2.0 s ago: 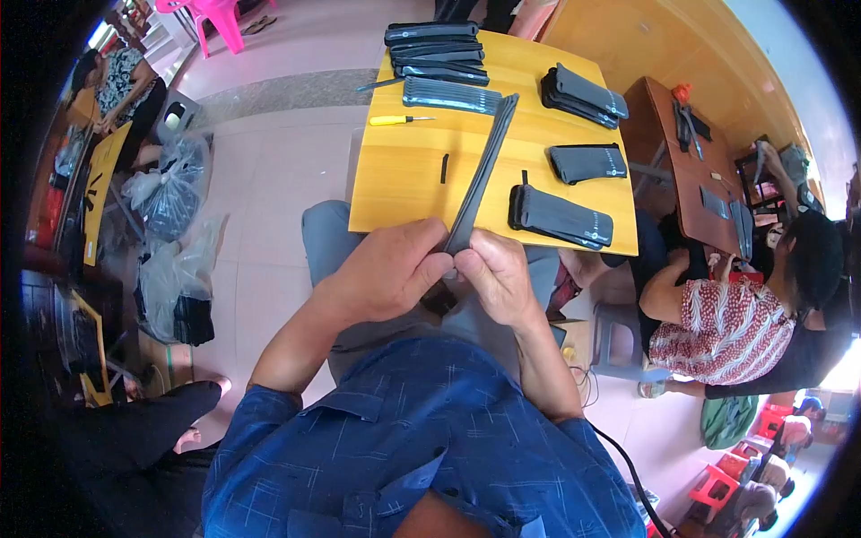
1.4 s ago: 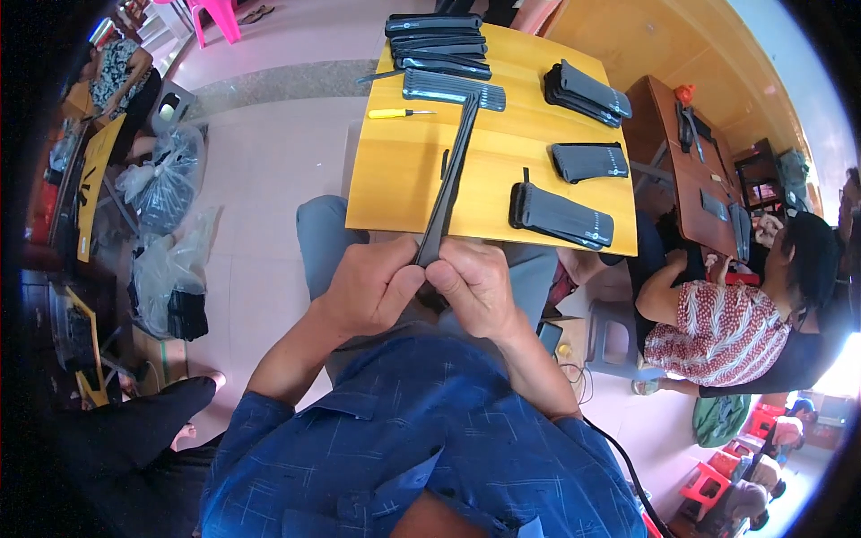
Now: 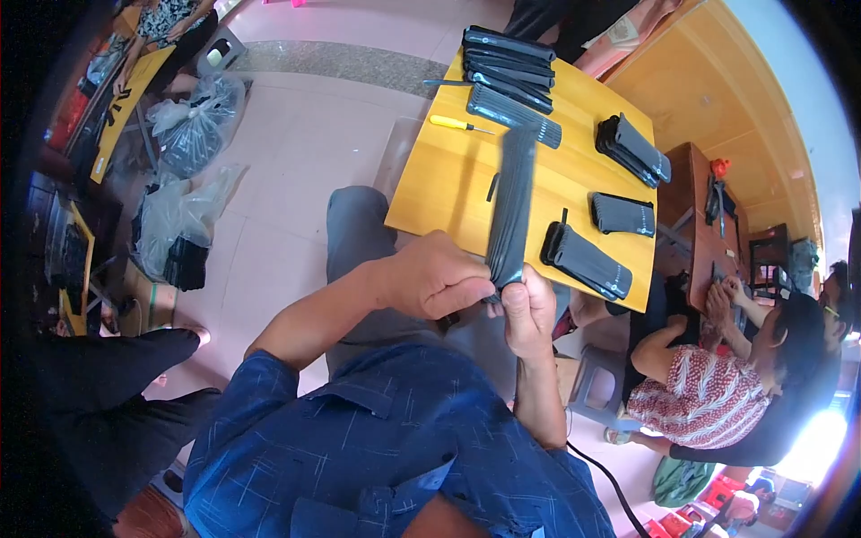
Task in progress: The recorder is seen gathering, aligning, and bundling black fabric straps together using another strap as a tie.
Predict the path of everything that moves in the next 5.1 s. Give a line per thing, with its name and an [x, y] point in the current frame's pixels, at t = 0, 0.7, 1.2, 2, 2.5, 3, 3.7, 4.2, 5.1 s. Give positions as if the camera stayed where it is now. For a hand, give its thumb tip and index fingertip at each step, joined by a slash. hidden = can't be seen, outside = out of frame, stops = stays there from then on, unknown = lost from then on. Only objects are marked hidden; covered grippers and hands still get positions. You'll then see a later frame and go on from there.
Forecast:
gray and black ribbed strap sheet: [511, 208] [515, 212] [509, 206] [376, 241] [412, 138] [478, 214] [508, 202] [543, 252] [529, 258]
gray and black ribbed strap sheet: [511, 213] [515, 216] [510, 211] [513, 324] [628, 275] [630, 266] [567, 283] [537, 274] [530, 264]
left hand: [488, 294]/[472, 294] [508, 284]/[469, 280] [487, 254]/[465, 258] [317, 201]/[285, 195] [339, 133]/[355, 140] [407, 206]/[413, 215] [436, 227]/[438, 209] [488, 290]/[507, 282] [502, 309]/[517, 247]
right hand: [503, 286]/[493, 293] [525, 265]/[497, 268] [524, 270]/[497, 273] [558, 365]/[568, 363] [628, 328]/[631, 292] [624, 315]/[644, 280] [603, 267]/[595, 259] [578, 249]/[571, 227] [561, 255]/[553, 238]

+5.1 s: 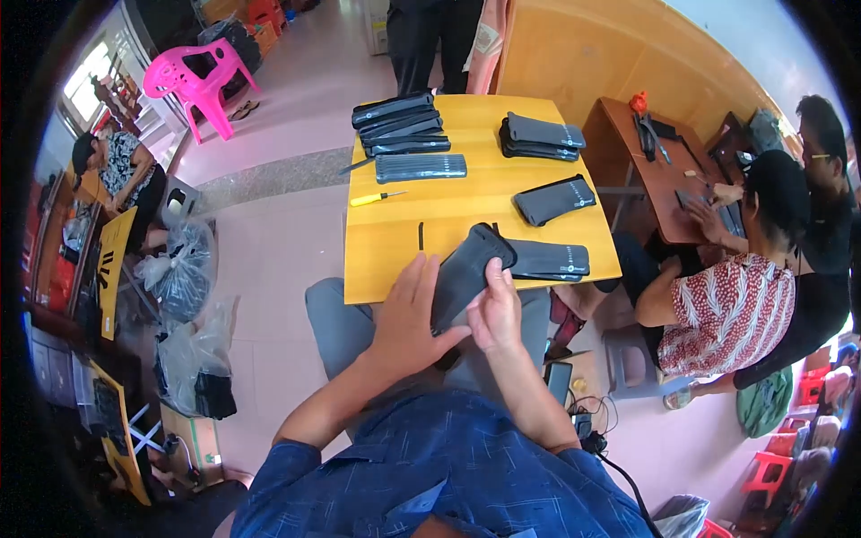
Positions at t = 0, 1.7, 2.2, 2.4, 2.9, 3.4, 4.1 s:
gray and black ribbed strap sheet: [465, 276] [481, 267] [419, 301] [422, 310] [434, 308] [457, 299] [518, 307]
gray and black ribbed strap sheet: [468, 280] [483, 269] [421, 303] [424, 312] [437, 309] [460, 300] [519, 309]
left hand: [461, 328]/[441, 270] [474, 322]/[439, 260] [412, 303]/[401, 275] [413, 306]/[405, 288] [417, 300]/[410, 299] [431, 298]/[421, 298] [483, 292]/[481, 300]
right hand: [496, 260]/[485, 249] [468, 267]/[453, 248] [452, 317]/[426, 282] [449, 322]/[424, 286] [454, 311]/[433, 276] [508, 304]/[484, 259] [564, 323]/[561, 283]

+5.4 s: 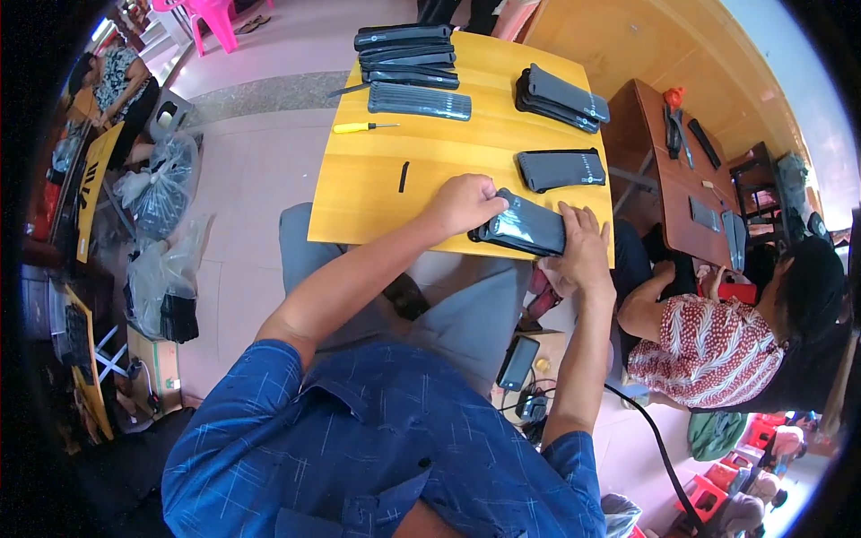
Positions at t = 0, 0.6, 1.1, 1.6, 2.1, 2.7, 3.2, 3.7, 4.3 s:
black fabric strap sheet: [560, 169] [560, 169] [560, 169] [560, 169] [560, 169] [576, 167] [606, 179] [557, 208] [466, 202]
gray and black strap sheet with logo: [560, 169] [560, 169] [560, 169] [560, 169] [560, 169] [576, 167] [606, 176] [557, 208] [467, 198]
black fabric strap sheet: hidden hidden hidden hidden hidden [575, 170] [604, 179] [556, 211] [470, 200]
stack of gray and black strap sheets: [519, 237] [521, 229] [510, 223] [511, 216] [515, 226] [524, 236] stops
left hand: [502, 205]/[488, 204] [494, 196]/[491, 206] [468, 214]/[474, 207] [472, 241]/[482, 224] [465, 228]/[468, 226] [546, 192]/[557, 157] [550, 193]/[572, 165] [495, 274]/[513, 217] [438, 272]/[450, 248]
right hand: [548, 262]/[563, 205] [510, 253]/[529, 204] [513, 250]/[533, 207] [515, 249]/[543, 204] [497, 259]/[527, 201] [564, 237]/[584, 220] [597, 213]/[608, 200] [522, 238]/[560, 194] [487, 239]/[476, 197]

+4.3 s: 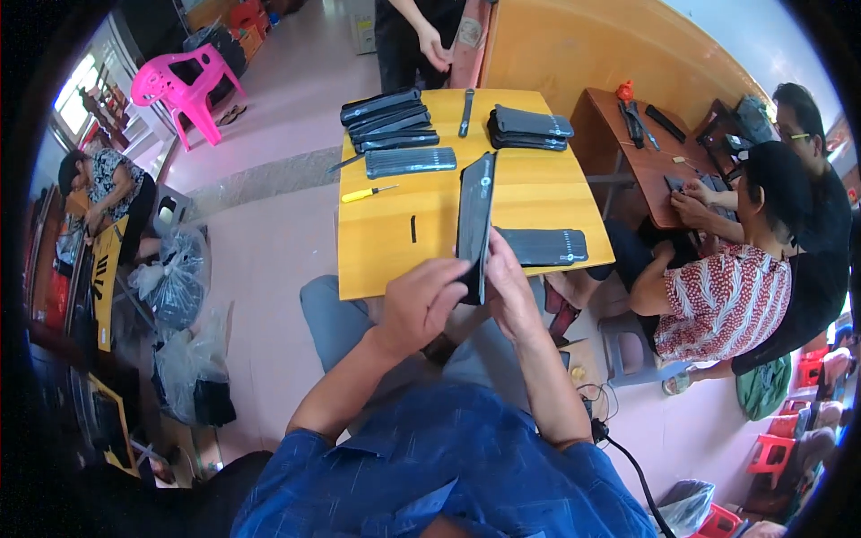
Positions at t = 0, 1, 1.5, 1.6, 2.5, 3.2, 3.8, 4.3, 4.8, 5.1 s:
black fabric strap sheet: [474, 229] [324, 223] [392, 255] stops
gray and black strap sheet with logo: [474, 226] [538, 193] [488, 208] [468, 225] [450, 318] [446, 339] [447, 343] [417, 314] [408, 446] [305, 300]
black fabric strap sheet: [476, 229] [538, 193] [486, 208] [466, 225] [446, 319] [445, 339] [443, 344] [404, 280] [451, 189] [428, 208]
left hand: [465, 291]/[470, 269] [265, 237]/[281, 239] [366, 240]/[362, 222] [374, 219]/[377, 198] [446, 285]/[426, 262] [437, 318]/[429, 305] [439, 322]/[430, 307] [417, 354]/[410, 350] [367, 458]/[346, 451] [240, 323]/[241, 321]
right hand: [497, 254]/[480, 227] [583, 239]/[560, 236] [552, 259]/[528, 250] [532, 271]/[509, 266] [454, 257]/[457, 269] [431, 283]/[426, 289] [437, 292]/[424, 309] [402, 251]/[420, 269] [483, 142]/[472, 155] [453, 185]/[447, 185]

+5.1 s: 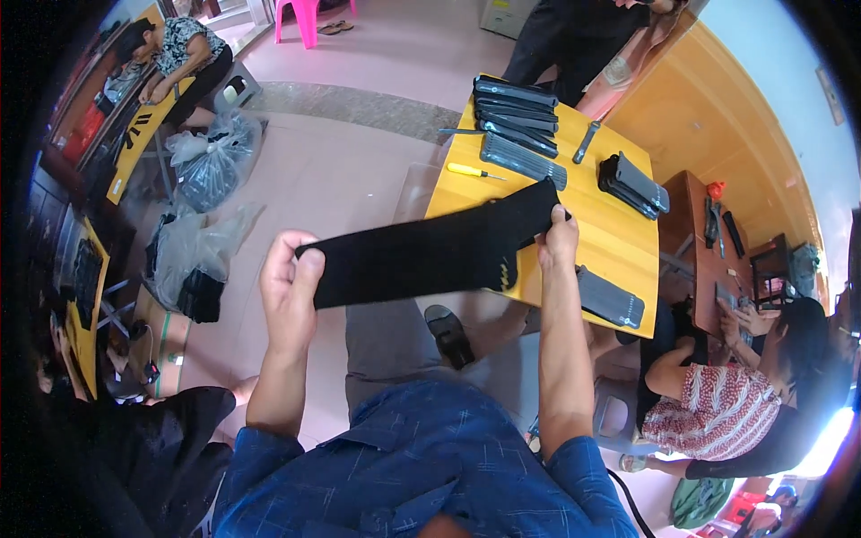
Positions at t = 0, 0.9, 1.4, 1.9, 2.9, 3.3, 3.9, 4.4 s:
gray and black strap sheet with logo: [410, 258] [407, 219] [441, 206] [427, 207] [449, 200] [508, 240] [507, 257] [485, 269]
black fabric strap sheet: [525, 213] [503, 228] [608, 194] [554, 190] stops
left hand: [317, 250]/[315, 246] [330, 223]/[338, 228] [379, 214]/[378, 216] [369, 219]/[367, 218] [390, 211]/[390, 211] [468, 262]/[459, 251] [458, 240]/[460, 247] [430, 272]/[435, 273]
right hand: [556, 203]/[549, 200] [553, 213]/[554, 208] [641, 214]/[644, 204] [587, 201]/[584, 197] [577, 205]/[589, 210] [540, 220]/[534, 198] [502, 271]/[486, 234] [534, 259]/[537, 238]

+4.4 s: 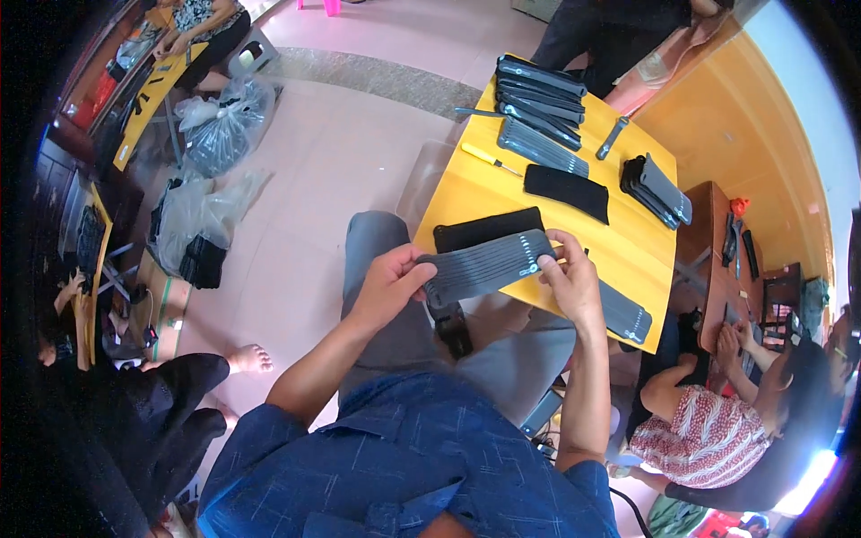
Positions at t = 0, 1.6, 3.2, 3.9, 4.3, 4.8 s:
black fabric strap sheet: [487, 227] [491, 243] [502, 235] [494, 234] [549, 255] [597, 330]
gray and black strap sheet with logo: [487, 265] [491, 239] [502, 233] [495, 230] [551, 252] [596, 325]
left hand: [429, 264]/[434, 265] [442, 231]/[438, 223] [487, 267]/[489, 221] [482, 244]/[481, 214] [536, 276]/[545, 253] [581, 330]/[586, 313]
right hand: [541, 260]/[547, 236] [537, 230]/[544, 218] [533, 231]/[546, 224] [502, 246]/[514, 223] [568, 255]/[557, 237] [606, 332]/[603, 314]

